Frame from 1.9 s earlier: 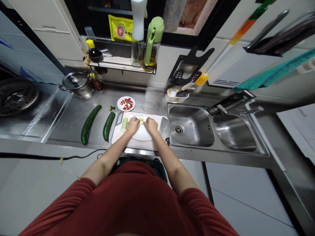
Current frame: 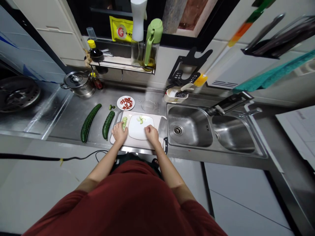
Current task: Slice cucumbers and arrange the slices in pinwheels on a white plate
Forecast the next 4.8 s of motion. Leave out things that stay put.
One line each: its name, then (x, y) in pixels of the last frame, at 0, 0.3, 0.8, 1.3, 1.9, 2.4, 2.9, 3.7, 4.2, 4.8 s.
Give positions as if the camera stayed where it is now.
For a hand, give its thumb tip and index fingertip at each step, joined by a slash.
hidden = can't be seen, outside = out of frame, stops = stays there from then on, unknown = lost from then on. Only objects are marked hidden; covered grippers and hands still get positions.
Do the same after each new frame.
thin cucumber slice: (122, 128) (122, 128) (122, 128) (122, 128) (123, 127) (135, 128) (138, 124) (143, 126) (144, 125) (146, 127)
left hand: (126, 127)/(123, 123) (124, 129)/(121, 125) (123, 130)/(121, 125) (123, 130)/(122, 126) (123, 129)/(124, 126) (135, 127)/(133, 123) (140, 128)/(138, 122) (142, 125)/(142, 124) (141, 122)/(142, 123) (145, 123)/(144, 123)
right hand: (146, 128)/(146, 130) (146, 128)/(146, 130) (146, 129)/(146, 131) (147, 129)/(146, 131) (147, 129)/(147, 131) (145, 129)/(144, 129) (141, 127)/(139, 128) (146, 125)/(145, 126) (146, 125)/(145, 125) (148, 126)/(147, 126)

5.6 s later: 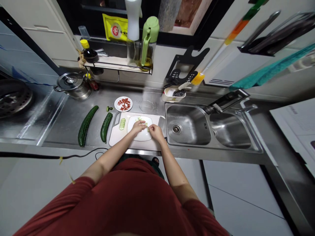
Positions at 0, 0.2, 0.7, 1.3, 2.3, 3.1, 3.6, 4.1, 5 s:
left hand: (148, 127)/(146, 123) (149, 127)/(147, 123) (147, 127)/(148, 124) (147, 127)/(148, 124) (147, 127)/(148, 124) (147, 127)/(148, 124) (147, 127)/(148, 124) (147, 127)/(148, 124) (141, 129)/(142, 126)

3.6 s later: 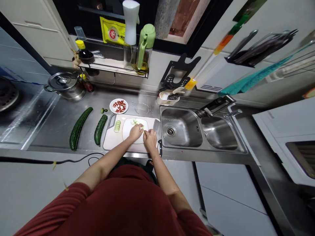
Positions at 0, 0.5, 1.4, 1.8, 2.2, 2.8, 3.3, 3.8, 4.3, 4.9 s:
thin cucumber slice: (117, 130) (117, 130) (117, 130) (117, 130) (117, 130) (117, 130) (117, 130) (119, 127) (127, 125) (129, 128)
left hand: (142, 129)/(143, 126) (142, 129)/(143, 126) (136, 131)/(138, 129) (130, 133)/(131, 130) (123, 132)/(124, 129) (115, 132)/(112, 130) (116, 132)/(114, 132) (120, 127)/(117, 128) (125, 126)/(124, 126) (129, 128)/(127, 129)
right hand: (145, 134)/(144, 131) (145, 134)/(144, 132) (143, 134)/(142, 132) (142, 135)/(141, 134) (142, 136)/(140, 134) (141, 136)/(140, 134) (142, 136)/(140, 135) (141, 136)/(140, 134) (140, 127)/(139, 124) (130, 126)/(130, 128)

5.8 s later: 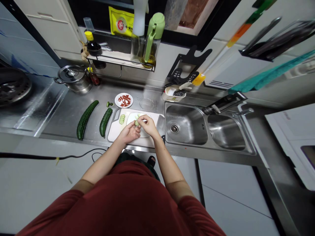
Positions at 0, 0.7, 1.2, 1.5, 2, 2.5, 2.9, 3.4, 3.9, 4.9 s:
thin cucumber slice: (137, 123) (135, 122) (135, 120) (135, 121) (137, 122) (142, 123) (145, 123) stops
left hand: (135, 121)/(138, 124) (134, 122)/(135, 118) (135, 122)/(133, 116) (136, 122)/(133, 116) (137, 124)/(134, 116) (141, 125)/(140, 121) (143, 125)/(144, 123) (143, 125)/(145, 124) (144, 125)/(145, 125) (145, 127)/(147, 126)
right hand: (139, 120)/(138, 121) (138, 120)/(138, 121) (136, 120)/(137, 122) (136, 120)/(138, 122) (137, 121)/(139, 123) (144, 123)/(145, 124) (147, 123)/(148, 123) (148, 123)/(148, 124) (148, 124)/(149, 123) (151, 124)/(151, 123)

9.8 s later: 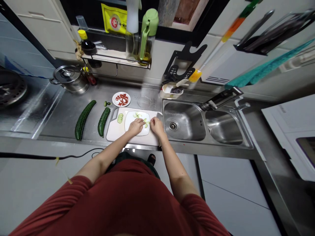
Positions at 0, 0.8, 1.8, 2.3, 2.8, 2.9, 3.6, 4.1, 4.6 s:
thin cucumber slice: (120, 121) (120, 121) (120, 121) (120, 121) (125, 119) (127, 119) (133, 121) (135, 124) (135, 124)
left hand: (142, 125)/(146, 124) (129, 128)/(132, 126) (119, 124)/(116, 121) (120, 123)/(118, 121) (124, 120)/(122, 117) (127, 119)/(124, 116) (136, 123)/(132, 117) (136, 125)/(134, 118) (135, 125)/(135, 124)
right hand: (152, 122)/(151, 121) (150, 132)/(148, 132) (150, 132)/(148, 133) (150, 132)/(148, 133) (147, 130)/(146, 130) (146, 128)/(145, 128) (136, 121)/(135, 122) (136, 123)/(136, 124) (136, 123)/(136, 125)

